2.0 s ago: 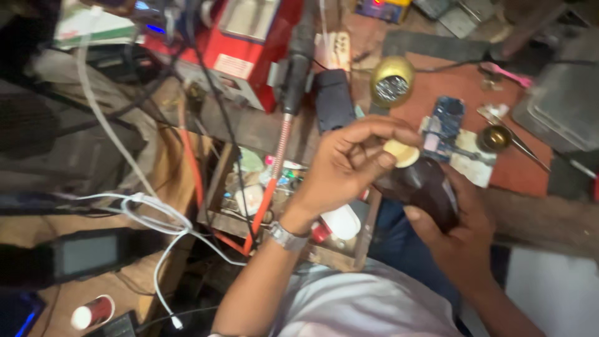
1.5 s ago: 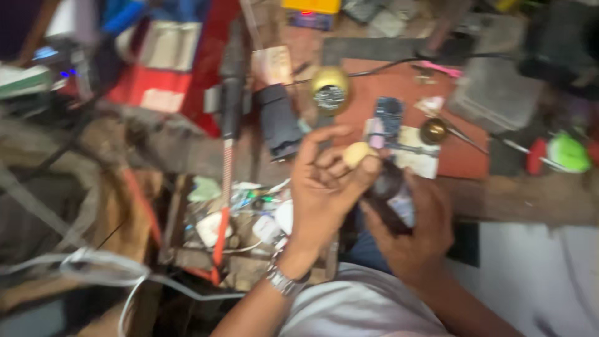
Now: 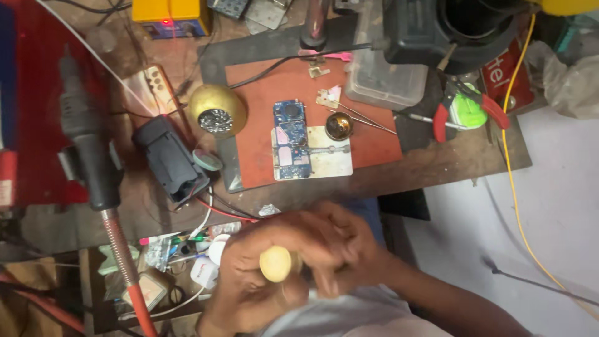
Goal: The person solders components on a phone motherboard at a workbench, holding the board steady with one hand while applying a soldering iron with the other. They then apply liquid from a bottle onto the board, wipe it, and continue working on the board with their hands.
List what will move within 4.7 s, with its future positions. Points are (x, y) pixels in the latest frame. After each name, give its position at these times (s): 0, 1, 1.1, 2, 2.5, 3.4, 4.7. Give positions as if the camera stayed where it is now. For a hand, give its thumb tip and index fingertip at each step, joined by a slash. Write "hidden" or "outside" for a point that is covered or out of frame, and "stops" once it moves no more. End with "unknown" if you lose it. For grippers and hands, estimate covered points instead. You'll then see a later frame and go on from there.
dark bottle with cream cap: (298, 262) (463, 222) (515, 178) (488, 139) stops
left hand: (309, 294)/(330, 256) (362, 267)/(353, 219) (328, 207)/(308, 171) (271, 209)/(254, 182) (283, 289)/(281, 275) (275, 302)/(263, 289) (291, 262)/(285, 246)
right hand: (316, 285)/(307, 226) (410, 196)/(446, 181) (469, 167)/(510, 161) (399, 189)/(428, 181) (269, 335)/(268, 327) outside/(239, 328) (259, 297)/(252, 291)

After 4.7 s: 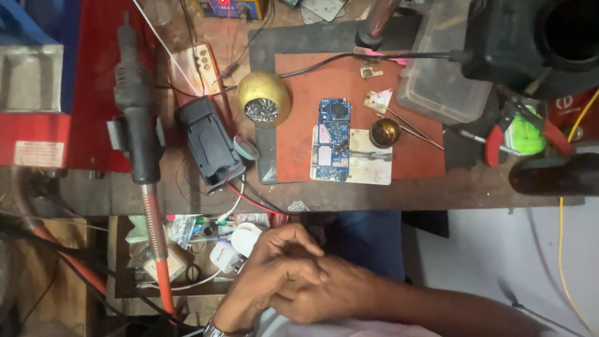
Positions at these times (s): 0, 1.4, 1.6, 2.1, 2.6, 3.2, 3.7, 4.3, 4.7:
blue phone motherboard: (333, 139) (333, 139) (333, 139) (333, 139) (312, 145) (313, 146) (312, 147) (316, 150) (315, 152)
white circuit board holder with screw clamp: (363, 156) (363, 156) (363, 156) (353, 148) (339, 152) (344, 152) (343, 151) (345, 152) (343, 157)
small brass cup: (385, 133) (385, 133) (385, 133) (385, 133) (385, 133) (362, 121) (355, 115) stops
left hand: (316, 275)/(312, 257) (321, 250)/(318, 237) (313, 247)/(312, 236) (293, 203)/(287, 172) (311, 189)/(278, 107) (316, 184)/(285, 105) (319, 185)/(293, 109) (330, 193)/(301, 117) (336, 202)/(296, 122)
right hand: (280, 304)/(274, 297) (287, 284)/(276, 277) (286, 284)/(275, 275) (343, 165)/(341, 146) (352, 167)/(321, 145) (338, 132)/(359, 82) (337, 114)/(362, 79) (347, 162)/(344, 151) (345, 161)/(342, 154)

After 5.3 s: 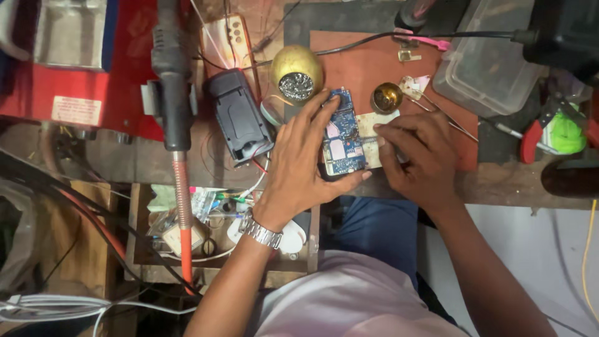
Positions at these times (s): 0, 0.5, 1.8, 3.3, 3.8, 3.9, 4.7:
blue phone motherboard: (343, 133) (340, 132) (337, 141) (351, 155) (354, 157) (357, 154) (348, 144)
white circuit board holder with screw clamp: (371, 139) (367, 136) (363, 158) (389, 166) (395, 171) (396, 171) (386, 160)
left hand: (365, 175)/(333, 95) (361, 173)/(325, 91) (343, 180)/(316, 125) (351, 147)/(375, 133) (361, 147)/(387, 136) (369, 142)/(383, 128) (349, 154)/(341, 137)
right hand: (383, 136)/(379, 129) (381, 133)/(375, 124) (373, 154)/(369, 146) (407, 166)/(412, 156) (412, 169)/(416, 160) (412, 168)/(417, 159) (406, 157)/(406, 148)

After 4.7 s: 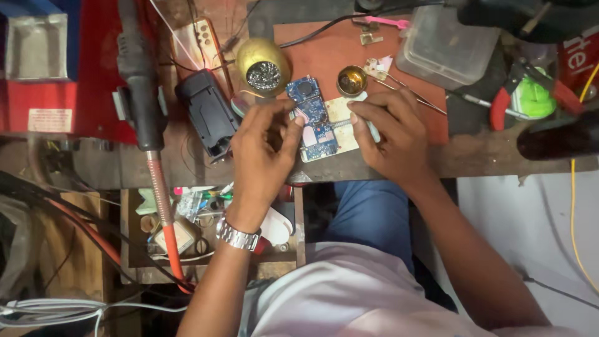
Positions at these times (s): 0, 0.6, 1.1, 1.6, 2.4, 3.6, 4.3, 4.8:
white circuit board holder with screw clamp: (342, 124) (343, 116) (343, 116) (345, 118) (341, 123) (338, 134) (354, 119) (354, 119)
left hand: (298, 118)/(289, 102) (275, 94)/(274, 84) (267, 96)/(266, 87) (263, 113)/(262, 103) (261, 130)/(260, 120) (258, 161)/(260, 152) (259, 138)/(258, 124) (276, 125)/(274, 115)
right hand: (356, 117)/(353, 107) (342, 94)/(335, 84) (336, 95)/(330, 87) (330, 105)/(326, 103) (327, 118)/(322, 113) (325, 147)/(322, 143) (347, 128)/(351, 119) (370, 110)/(385, 140)

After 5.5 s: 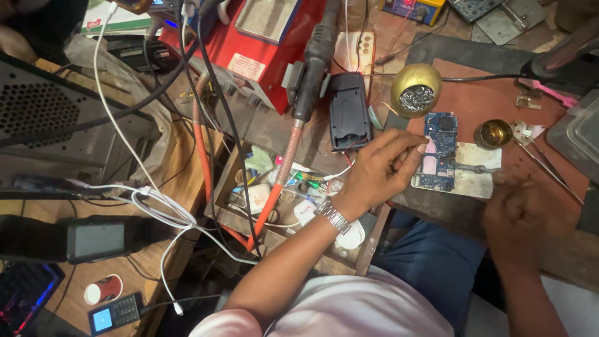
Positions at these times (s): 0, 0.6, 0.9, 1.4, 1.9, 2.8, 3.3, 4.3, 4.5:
left hand: (421, 151)/(422, 144) (420, 154)/(424, 146) (423, 157)/(425, 149) (439, 218)/(450, 196) (412, 273)/(420, 248) (349, 235)/(340, 214) (359, 240)/(351, 218) (360, 246)/(353, 228) (360, 247)/(352, 226)
right hand: (503, 179)/(502, 205) (513, 177)/(522, 213) (504, 183)/(517, 226) (454, 238)/(484, 253) (436, 266)/(428, 276) (345, 236)/(378, 224) (364, 238)/(396, 226) (365, 247)/(397, 234) (364, 246)/(398, 236)

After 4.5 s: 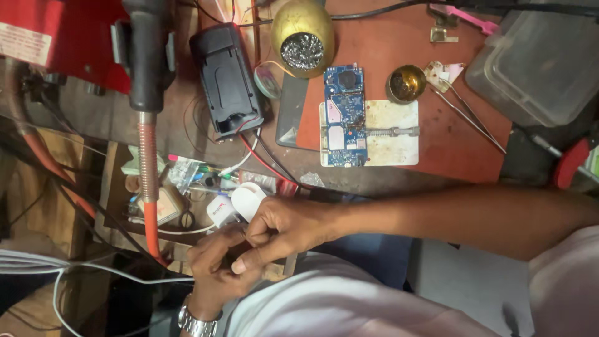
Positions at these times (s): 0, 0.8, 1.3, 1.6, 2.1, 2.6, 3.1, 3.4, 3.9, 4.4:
left hand: (259, 252)/(244, 232) (263, 243)/(245, 222) (257, 242)/(249, 232) (254, 242)/(248, 233) (272, 247)/(249, 238) (263, 240)/(254, 241) (271, 231)/(256, 223) (284, 229)/(260, 214) (259, 235)/(257, 214) (233, 235)/(254, 225)
right hand: (243, 268)/(290, 240) (240, 263)/(285, 230) (237, 264)/(283, 242) (235, 258)/(274, 259) (235, 258)/(270, 266) (235, 250)/(274, 263) (236, 219)/(273, 236) (237, 207)/(272, 229) (240, 211)/(267, 241) (255, 225)/(260, 246)

